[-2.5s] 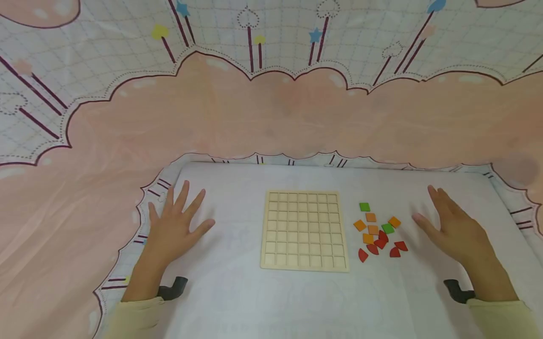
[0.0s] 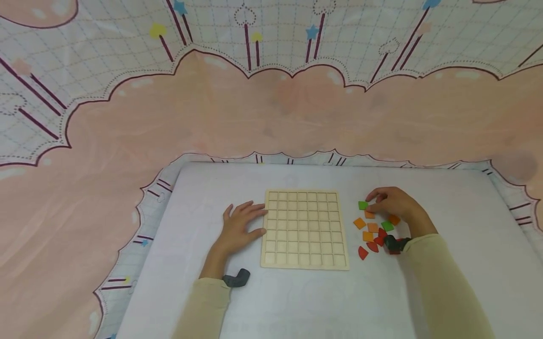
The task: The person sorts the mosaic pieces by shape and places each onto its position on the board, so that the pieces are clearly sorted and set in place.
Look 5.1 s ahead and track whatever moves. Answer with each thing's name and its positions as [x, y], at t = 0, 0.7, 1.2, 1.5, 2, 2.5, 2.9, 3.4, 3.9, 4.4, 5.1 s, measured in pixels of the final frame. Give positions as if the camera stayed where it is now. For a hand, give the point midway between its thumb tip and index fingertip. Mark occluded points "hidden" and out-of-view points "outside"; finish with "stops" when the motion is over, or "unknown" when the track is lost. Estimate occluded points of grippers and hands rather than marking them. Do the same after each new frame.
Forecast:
green square tile: [363, 205] [367, 205] [342, 200] [322, 203] [301, 209] [282, 212] [274, 211] stops
right hand: [359, 206] [364, 206] [341, 199] [322, 202] [298, 208] [279, 208] [271, 208] stops

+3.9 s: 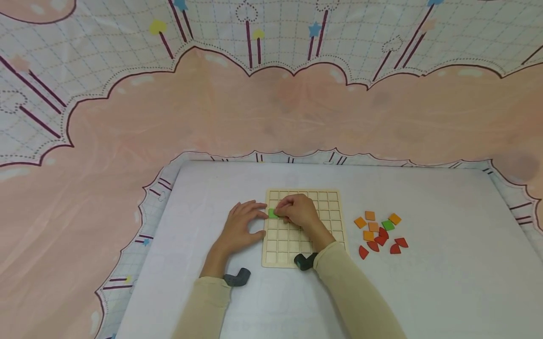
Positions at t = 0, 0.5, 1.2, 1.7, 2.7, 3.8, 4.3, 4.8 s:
right hand: [270, 211] [270, 211] [270, 211] [277, 210] [359, 208] [364, 215] stops

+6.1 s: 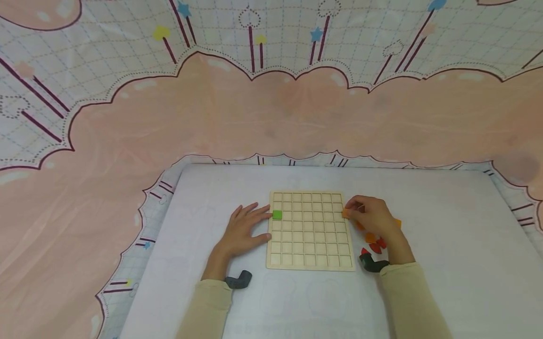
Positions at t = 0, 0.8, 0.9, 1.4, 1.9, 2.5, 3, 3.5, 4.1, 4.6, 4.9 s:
pale orange square tile: [347, 214] [317, 213] [312, 214] [296, 212] [289, 211] [287, 214] stops
right hand: [340, 211] [311, 210] [307, 211] [290, 210] [285, 209] [283, 210] [283, 211] [283, 213] [284, 213] [304, 207] [328, 206]

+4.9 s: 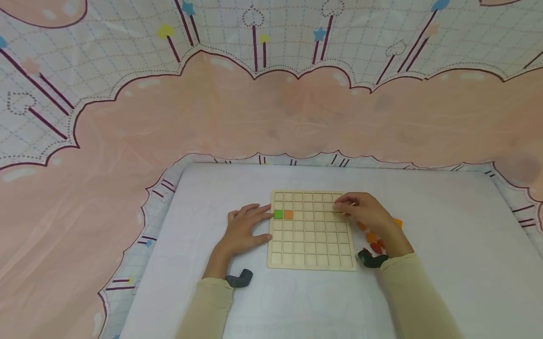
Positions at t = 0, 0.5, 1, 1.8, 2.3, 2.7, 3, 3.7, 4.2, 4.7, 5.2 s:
orange square tile: [362, 226] [362, 226] [363, 224] [363, 225] [365, 225] [364, 219] [357, 214] [332, 210] [315, 210] [301, 207] [298, 213]
right hand: [329, 205] [358, 214] [357, 222] [357, 224] [359, 225] [359, 219] [352, 212] [329, 208] [312, 207] [297, 206] [294, 211]

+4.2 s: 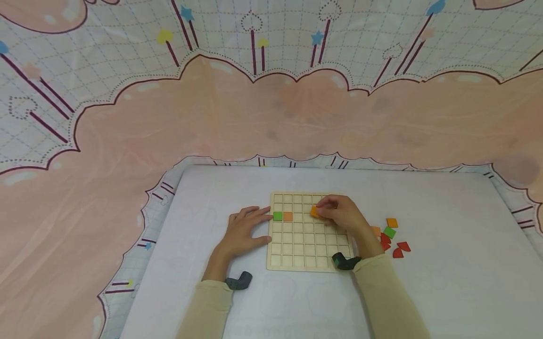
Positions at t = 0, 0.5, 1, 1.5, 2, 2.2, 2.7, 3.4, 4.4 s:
orange square tile: [315, 212] [300, 209] [297, 215] stops
right hand: [312, 209] [297, 208] [294, 213] [293, 214] [293, 214] [293, 216] [294, 217] [311, 209] [385, 218]

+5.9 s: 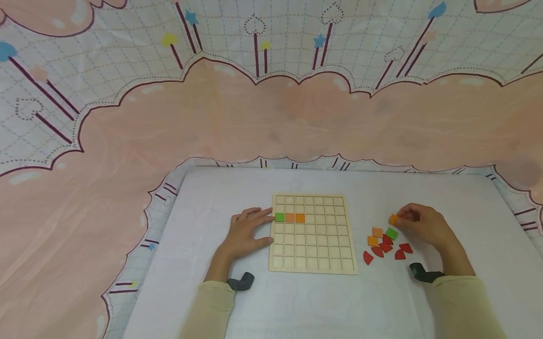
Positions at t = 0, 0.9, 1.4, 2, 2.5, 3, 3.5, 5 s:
orange square tile: [395, 220] [349, 212] [325, 211] [313, 216] stops
right hand: [389, 219] [345, 209] [321, 209] [308, 213] [306, 216] [306, 217] [307, 218] [358, 220]

